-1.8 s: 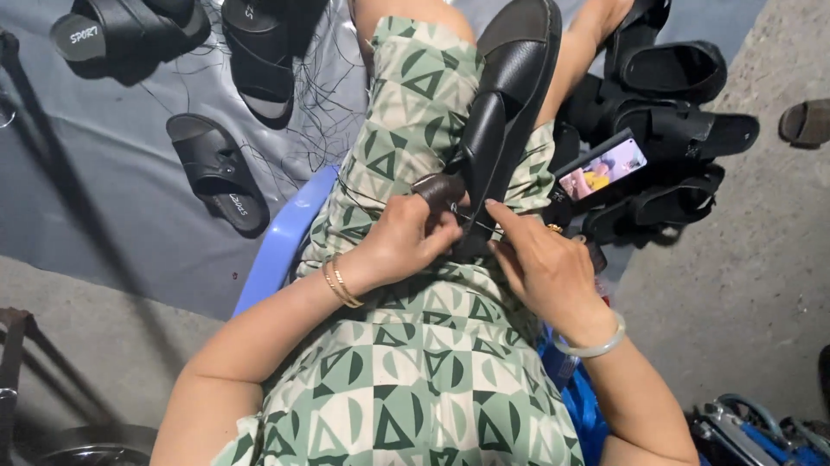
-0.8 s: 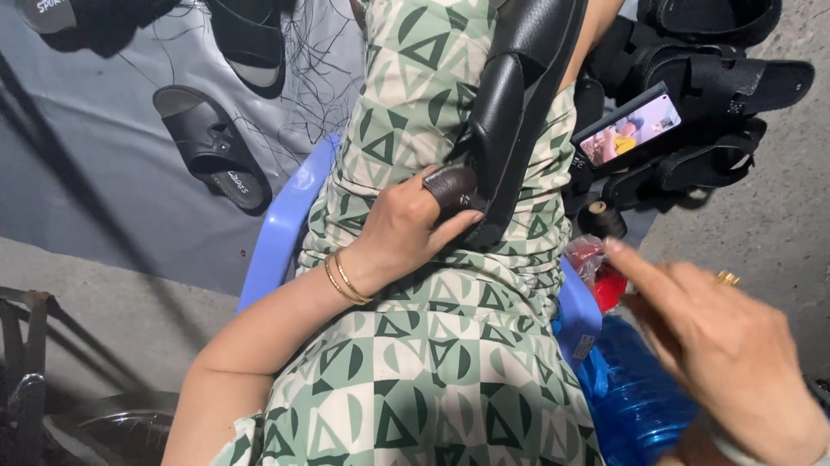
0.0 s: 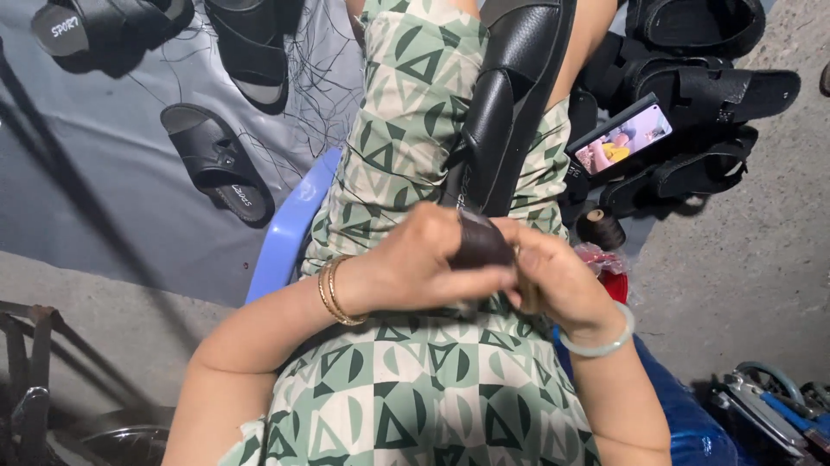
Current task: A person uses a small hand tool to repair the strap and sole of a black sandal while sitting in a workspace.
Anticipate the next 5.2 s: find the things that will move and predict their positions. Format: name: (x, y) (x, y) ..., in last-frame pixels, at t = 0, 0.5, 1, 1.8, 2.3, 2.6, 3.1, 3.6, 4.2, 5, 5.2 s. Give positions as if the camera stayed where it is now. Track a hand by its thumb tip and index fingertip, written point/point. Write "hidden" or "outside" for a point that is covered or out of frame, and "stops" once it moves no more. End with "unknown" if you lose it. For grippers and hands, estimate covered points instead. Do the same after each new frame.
small stitching awl: (521, 272) (535, 268) (548, 264) (530, 229) (527, 221) (537, 225) (508, 217) (510, 223) (507, 218) (580, 284) (586, 242)
black stitching thread: (422, 211) (424, 211) (399, 169) (350, 193) hidden hidden hidden hidden (462, 214) (525, 244) (422, 203)
left hand: (504, 272)/(494, 259) (399, 203)/(382, 202) (322, 62)/(319, 100) (213, 112)/(191, 98) (467, 270)/(461, 203) (474, 276)/(465, 207) (479, 275)/(464, 218) (452, 213)/(437, 222) (461, 231)/(455, 226) (456, 201)/(469, 185) (394, 167)/(369, 148)
right hand: (513, 252)/(486, 227) (731, 179)/(749, 155) (598, 207)/(592, 232) (552, 244)/(517, 206) (549, 242)/(509, 202) (553, 236)/(507, 198) (522, 232)/(497, 208) (510, 237)/(502, 195) (512, 225)/(493, 195) (579, 287)/(561, 277) (547, 246)/(553, 238)

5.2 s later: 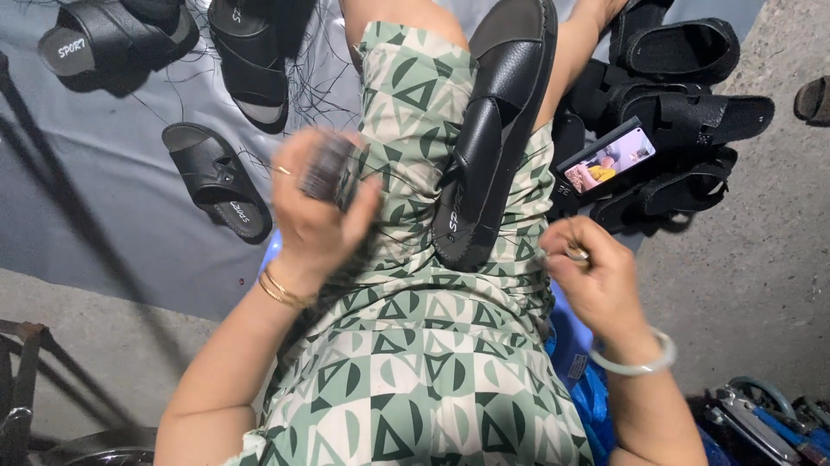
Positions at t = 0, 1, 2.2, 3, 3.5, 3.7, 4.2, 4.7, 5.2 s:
black cross-strap sandal: (497, 129) (497, 129) (497, 129) (491, 184) (480, 189) (484, 181) (495, 176) (492, 166) (489, 172)
small stitching awl: (573, 255) hidden (638, 200) (515, 259) (504, 290) (497, 282) (501, 283) (498, 275) (486, 283)
black stitching thread: (418, 217) (471, 225) (381, 193) (393, 210) (387, 250) (334, 236) (334, 236) (334, 236) (374, 253)
left hand: (392, 183)/(368, 166) (416, 213)/(403, 212) (111, 89)/(102, 92) (477, 306)/(434, 280) (357, 236)/(338, 231) (451, 313)/(405, 268) (453, 311)/(439, 241) (453, 301)/(431, 252) (445, 301)/(424, 255)
right hand: (536, 259)/(542, 252) (788, 165)/(788, 150) (600, 178)/(600, 159) (474, 257)/(527, 189) (518, 309)/(491, 272) (513, 300)/(478, 266) (515, 297)/(483, 264) (499, 286)/(479, 264) (485, 294)/(476, 275)

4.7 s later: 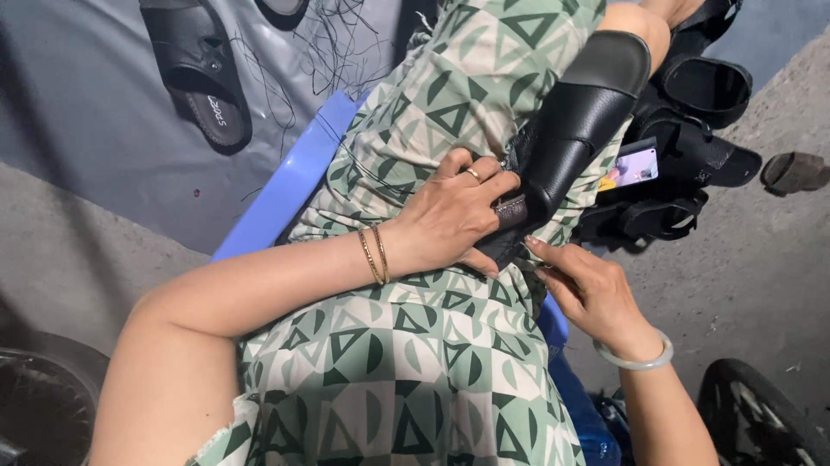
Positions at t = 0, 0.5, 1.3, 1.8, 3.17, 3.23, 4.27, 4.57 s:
black cross-strap sandal: (568, 145) (562, 150) (561, 155) (558, 155) (549, 157) (549, 157) (549, 157) (575, 170)
small stitching awl: (539, 260) (529, 266) (542, 264) (650, 343) hidden hidden (696, 173) (727, 158)
black stitching thread: (363, 171) (405, 202) (467, 249) hidden (461, 216) (464, 215) hidden hidden
left hand: (489, 276)/(483, 220) (481, 275)/(475, 221) (488, 265)/(499, 217) (514, 250)/(505, 219) (466, 210)/(450, 199) (471, 210)/(448, 199) (520, 179)/(489, 164) (558, 248)/(547, 198)
right hand: (535, 271)/(523, 245) (523, 277)/(521, 256) (548, 273)/(537, 244) (633, 351)/(630, 300) (750, 273)/(772, 263) (719, 264)/(734, 254) (659, 143)/(722, 99) (712, 127)/(738, 89)

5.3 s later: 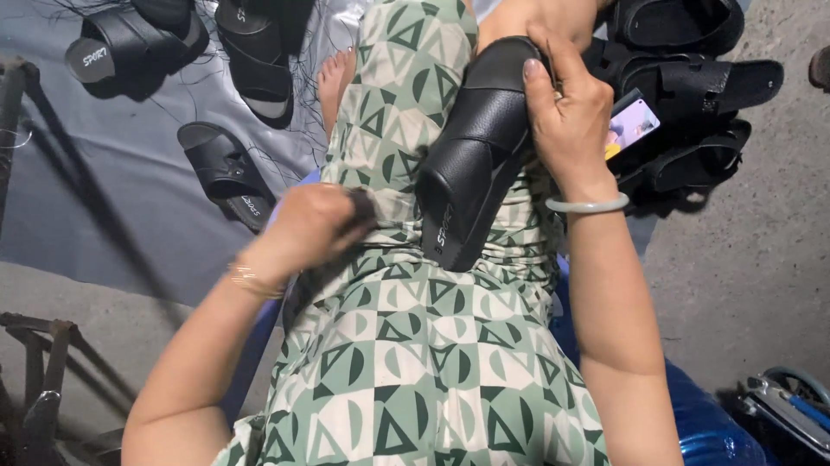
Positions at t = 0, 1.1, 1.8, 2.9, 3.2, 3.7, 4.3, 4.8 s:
black cross-strap sandal: (480, 153) (492, 146) (495, 145) (483, 144) stops
small stitching awl: (558, 95) (515, 256) (510, 252) (485, 253) (491, 243) (487, 242) (547, 250) (540, 264)
black stitching thread: hidden hidden hidden hidden (451, 235) (441, 232) (418, 228) (390, 231)
left hand: (371, 220)/(339, 221) (451, 286)/(445, 284) (464, 272)/(458, 262) (442, 240)/(436, 244) (427, 286)/(432, 282) (443, 243)/(440, 239) (401, 214)/(390, 217) (355, 181)/(348, 181)
right hand: (531, 65)/(536, 27) (516, 270)/(481, 232) (511, 255)/(489, 241) (482, 260)/(473, 241) (492, 259)/(483, 224) (501, 261)/(479, 230) (517, 258)/(519, 250) (550, 297)/(558, 286)

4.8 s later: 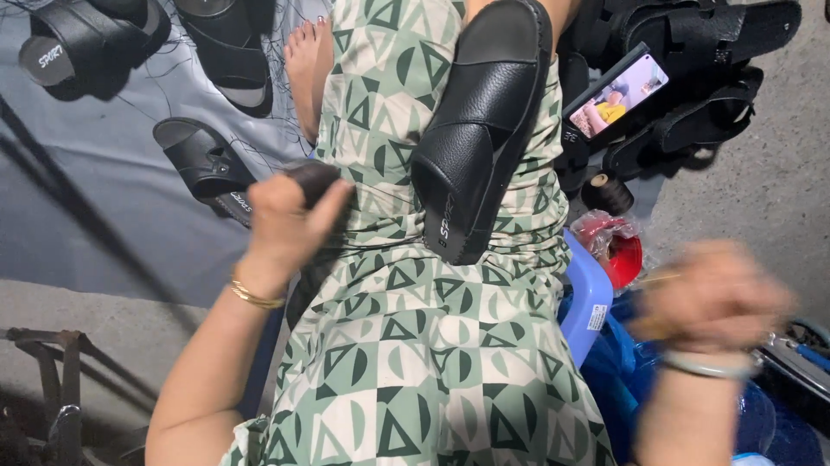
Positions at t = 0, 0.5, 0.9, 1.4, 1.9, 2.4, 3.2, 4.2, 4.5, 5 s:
black cross-strap sandal: (480, 129) (480, 129) (480, 129) (477, 121) (482, 128) (487, 130) (489, 128) (486, 117) (465, 119) (487, 124)
small stitching awl: (550, 259) (544, 273) (539, 284) (525, 170) (571, 245) (508, 246) (505, 245) (500, 239) (492, 241) (519, 241)
black stitching thread: (389, 236) (392, 210) (380, 190) hidden hidden hidden hidden hidden hidden hidden
left hand: (347, 184)/(340, 185) (295, 125)/(311, 143) (294, 78)/(299, 114) (466, 249)/(432, 221) (421, 247)/(398, 198) (466, 266)/(446, 204) (464, 267)/(443, 204) (443, 268)/(431, 207) (452, 293)/(425, 265) (509, 303)/(479, 236)
right hand: (561, 291)/(569, 279) (539, 254)/(535, 236) (542, 239)/(547, 260) (486, 162)/(551, 89) (563, 254)/(553, 222) (520, 262)/(493, 226) (521, 264)/(489, 228) (504, 246)/(487, 223) (495, 248)/(476, 224) (503, 241)/(498, 235)

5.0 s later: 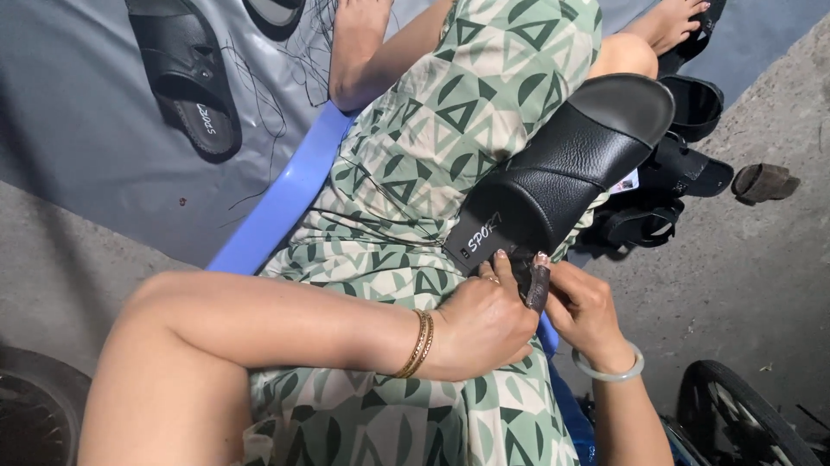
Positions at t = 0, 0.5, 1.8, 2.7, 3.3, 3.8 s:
black cross-strap sandal: (565, 173) (571, 176) (589, 177) stops
small stitching awl: (552, 287) (542, 289) hidden hidden (562, 293) (581, 292)
black stitching thread: hidden hidden hidden (484, 218) (463, 156) hidden
left hand: (525, 341)/(526, 272) (507, 317)/(497, 280) (473, 220)/(457, 212) (437, 150)/(440, 164) outside/(419, 12) unknown
right hand: (537, 282)/(532, 274) (527, 284)/(530, 274) (592, 295)/(586, 293) unknown

